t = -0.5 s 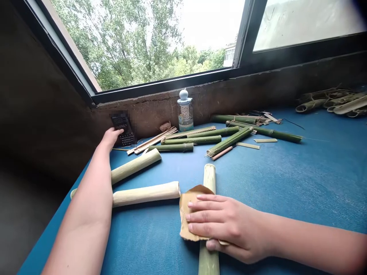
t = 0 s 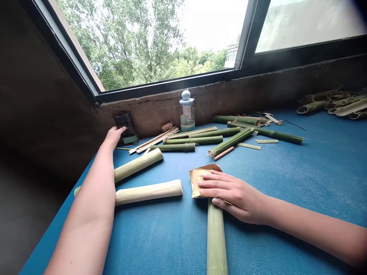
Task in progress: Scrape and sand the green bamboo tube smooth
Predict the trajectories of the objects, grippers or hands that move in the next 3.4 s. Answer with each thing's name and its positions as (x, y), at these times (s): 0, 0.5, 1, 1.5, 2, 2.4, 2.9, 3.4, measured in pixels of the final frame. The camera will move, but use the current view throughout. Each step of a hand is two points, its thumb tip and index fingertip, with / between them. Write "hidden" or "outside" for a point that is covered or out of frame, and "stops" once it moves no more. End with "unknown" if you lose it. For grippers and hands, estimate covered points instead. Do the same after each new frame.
tan sandpaper sheet: (204, 181) (204, 181) (203, 181) (199, 202) (198, 223) (199, 243) (199, 228) (199, 235)
scraped green bamboo tube: (216, 226) (216, 228) (216, 226) (214, 226) (216, 227) (217, 240) (217, 241) (217, 236)
left hand: (124, 126)/(124, 127) (124, 126)/(124, 128) (123, 125)/(124, 128) (121, 125)/(121, 128) (121, 125)/(121, 127) (127, 138)/(126, 139) (129, 142)/(127, 142) (132, 138)/(129, 139)
right hand: (214, 201)/(198, 194) (215, 202)/(198, 195) (215, 201)/(198, 194) (216, 226)/(197, 215) (219, 252)/(198, 240) outside (221, 259)/(199, 246) outside/(200, 257)

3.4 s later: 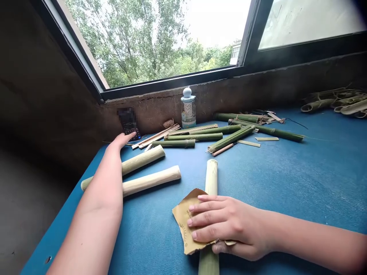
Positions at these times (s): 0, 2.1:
tan sandpaper sheet: (193, 222) (204, 191)
scraped green bamboo tube: (210, 223) (224, 225)
right hand: (215, 256)/(193, 240) (220, 211)/(204, 206)

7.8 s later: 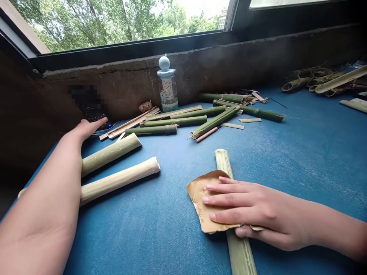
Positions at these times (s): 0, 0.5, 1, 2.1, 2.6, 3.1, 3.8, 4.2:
tan sandpaper sheet: (211, 202) (213, 171) (212, 183) (221, 159) (217, 169) (220, 167) (218, 186) (217, 180)
scraped green bamboo tube: (235, 222) (239, 221) (236, 217) (243, 213) stops
right hand: (236, 224)/(210, 212) (234, 207)/(210, 199) (235, 208)/(211, 200) (237, 185)/(215, 175) (238, 191)/(215, 182) (238, 188)/(217, 178) (242, 200)/(217, 190) (243, 204)/(219, 198)

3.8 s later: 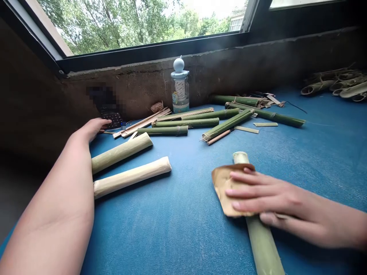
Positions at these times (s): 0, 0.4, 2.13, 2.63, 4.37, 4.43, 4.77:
tan sandpaper sheet: (233, 190) (232, 184) (236, 170) (233, 192) (242, 166) (239, 177) (241, 173)
scraped green bamboo tube: (257, 222) (260, 222) (269, 224) (266, 225) (286, 225) (283, 225) (283, 224)
right hand: (260, 207)/(232, 194) (261, 212)/(235, 202) (262, 198)/(235, 189) (264, 205)/(237, 196) (268, 190)/(244, 182) (270, 198)/(244, 189) (269, 196)/(244, 188)

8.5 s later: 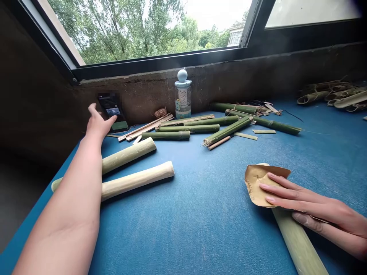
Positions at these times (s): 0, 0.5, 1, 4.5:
tan sandpaper sheet: (264, 185) (265, 185) (265, 185) (223, 234)
scraped green bamboo tube: (291, 225) (291, 226) (291, 225) (241, 224)
left hand: (115, 117)/(105, 108) (115, 116)/(109, 111) (109, 111)/(103, 108) (113, 109)/(105, 104)
right hand: (292, 215)/(265, 198) (292, 215)/(266, 198) (293, 215)/(266, 199) (251, 233)/(224, 219)

